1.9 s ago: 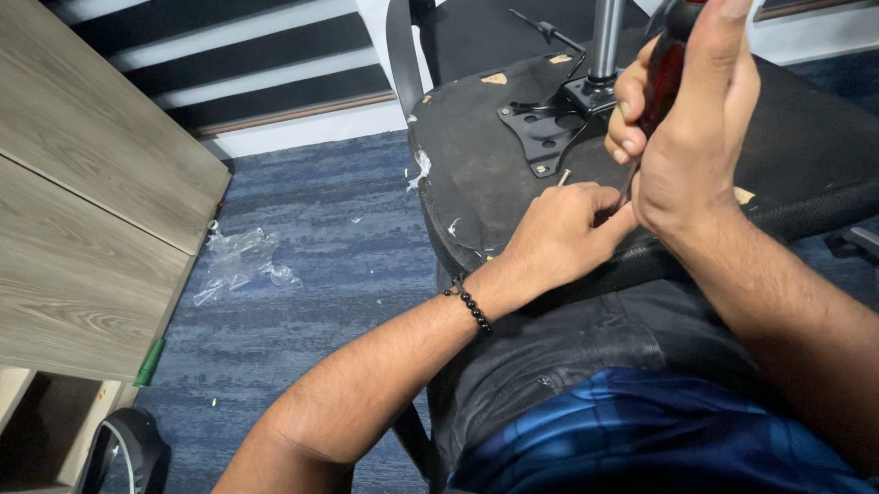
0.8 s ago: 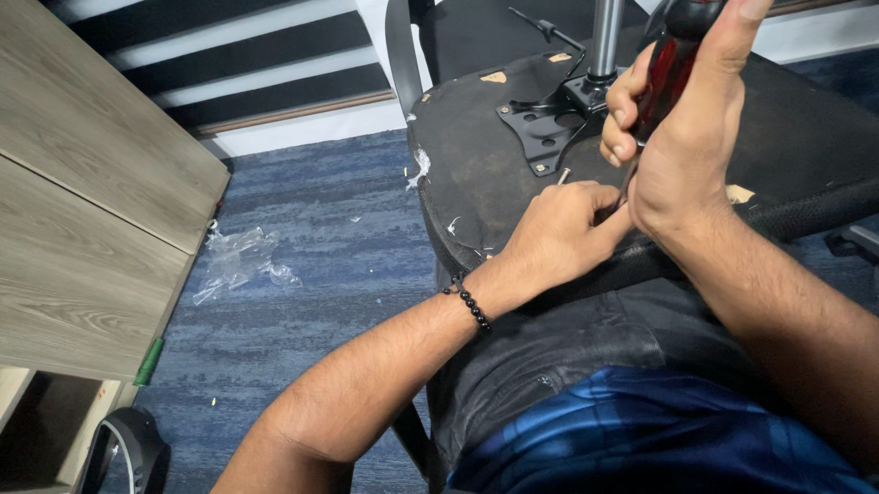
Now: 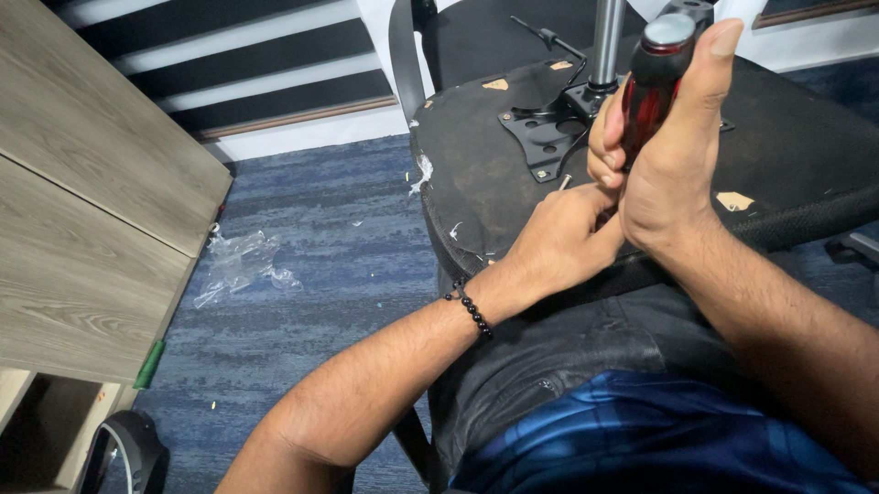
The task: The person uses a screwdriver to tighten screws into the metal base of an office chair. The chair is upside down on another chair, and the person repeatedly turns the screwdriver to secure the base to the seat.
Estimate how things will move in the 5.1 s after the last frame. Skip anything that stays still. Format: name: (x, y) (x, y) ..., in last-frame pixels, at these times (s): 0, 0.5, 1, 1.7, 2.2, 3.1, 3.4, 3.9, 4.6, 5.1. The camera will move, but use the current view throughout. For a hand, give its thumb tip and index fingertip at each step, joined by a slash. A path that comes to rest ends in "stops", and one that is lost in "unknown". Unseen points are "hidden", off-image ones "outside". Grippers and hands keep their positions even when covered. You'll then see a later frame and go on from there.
red and black screwdriver: (641, 123) (652, 107) (666, 103) (678, 96) (621, 97) (598, 104) (615, 98) (605, 100) (600, 100) (590, 102)
left hand: (633, 212)/(618, 221) (634, 210)/(624, 217) (621, 219)/(611, 222) (626, 213)/(627, 219) (619, 218)/(623, 220) (620, 223)/(611, 216) (620, 222)/(608, 221) (615, 225)/(596, 228) stops
right hand: (729, 53)/(629, 155) (692, 67)/(626, 128) (625, 109)/(644, 108) (640, 93)/(656, 103) (603, 119)/(621, 99) (599, 128)/(620, 120) (611, 123)/(618, 119) (610, 123)/(609, 121) (604, 124)/(605, 127) (596, 128)/(596, 126)

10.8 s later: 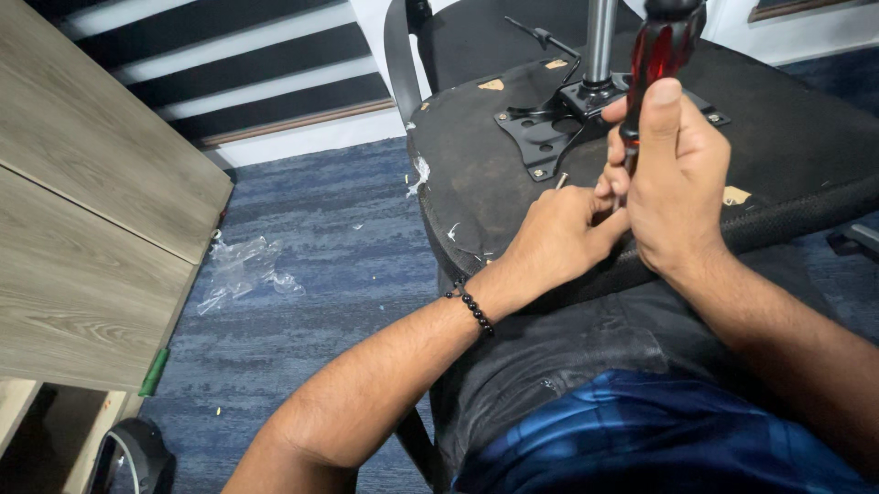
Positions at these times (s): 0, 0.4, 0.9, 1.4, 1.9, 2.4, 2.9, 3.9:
red and black screwdriver: (641, 99) (686, 110) (638, 101) (623, 129) (646, 125) (689, 113) (674, 95) (581, 145)
left hand: (631, 213)/(605, 231) (624, 220)/(607, 223) (625, 222)/(609, 226) (622, 224)/(611, 226) (634, 229)/(628, 209) (633, 222)/(611, 220) (634, 222)/(612, 218) (628, 231)/(608, 223)
right hand: (667, 90)/(613, 121) (651, 95)/(646, 94) (660, 92)/(641, 116) (675, 93)/(600, 151) (707, 90)/(640, 115) (745, 99)/(666, 113) (637, 96)/(642, 112) (589, 147)/(603, 173)

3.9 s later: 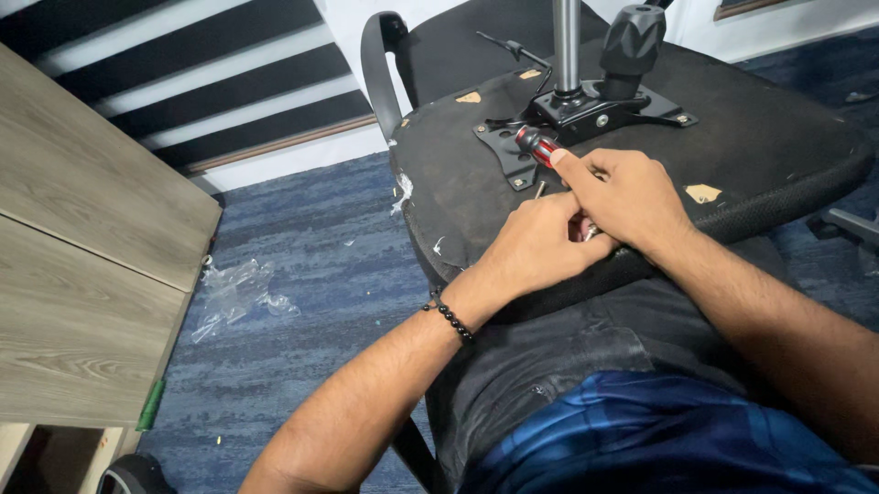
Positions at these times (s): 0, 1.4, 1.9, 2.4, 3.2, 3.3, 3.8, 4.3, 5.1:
red and black screwdriver: (552, 156) (613, 102) (654, 121) (636, 122) (598, 117) (602, 124) (579, 118) (598, 119) (602, 149)
small metal screw: (591, 233) (591, 221) (587, 224) (587, 224) (588, 230) (589, 232) (588, 239) (589, 237) (594, 260)
left hand: (601, 236)/(583, 230) (614, 227)/(579, 221) (609, 239)/(580, 231) (603, 244)/(604, 213) (606, 225)/(605, 219) (607, 226)/(604, 220) (603, 207)/(606, 203) (606, 205)/(599, 211) (606, 230)/(601, 230)
right hand: (559, 159)/(575, 181) (605, 115)/(618, 105) (689, 91)/(669, 85) (682, 98)/(665, 52) (618, 52)/(598, 8) (604, 66)/(587, 17) (594, 46)/(572, 20) (566, 58)/(600, 22) (617, 92)/(587, 65)

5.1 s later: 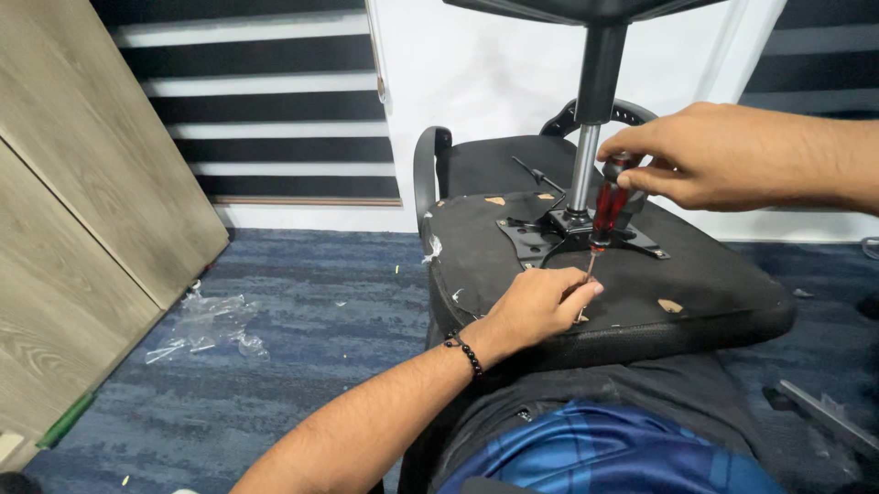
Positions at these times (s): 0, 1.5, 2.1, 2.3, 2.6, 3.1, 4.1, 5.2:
red and black screwdriver: (604, 222) (618, 211) (628, 204) (619, 200) (610, 194) (603, 189) (586, 208) (589, 206)
small metal screw: (581, 313) (582, 298) (583, 291) (583, 289) (584, 288) hidden hidden hidden
left hand: (595, 289)/(590, 290) (595, 278)/(597, 280) (598, 273)/(599, 272) (599, 263)/(597, 269) (599, 263)/(598, 268) (618, 215)/(609, 195) (624, 236)/(622, 264) (614, 238)/(612, 271)
right hand: (624, 182)/(603, 157) (633, 171)/(642, 153) (631, 144)/(660, 147) (620, 140)/(639, 135) (620, 146)/(646, 132) (590, 124)/(635, 154) (556, 125)/(569, 150) (600, 149)/(589, 137)

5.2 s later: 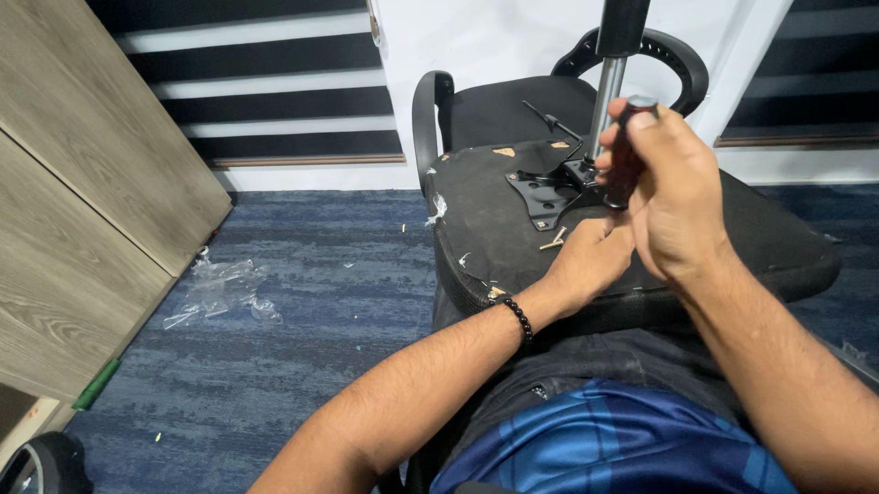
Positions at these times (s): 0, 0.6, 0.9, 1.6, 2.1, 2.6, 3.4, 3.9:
red and black screwdriver: (621, 181) (618, 191) (644, 182) (623, 189) (608, 188) (627, 185) (623, 190) (612, 193)
right hand: (638, 119)/(623, 109) (619, 144)/(617, 128) (617, 134)/(639, 138) (624, 148)/(624, 140) (620, 156)/(617, 138) (671, 140)/(620, 133) (632, 152)/(642, 138) (620, 158)/(620, 146)

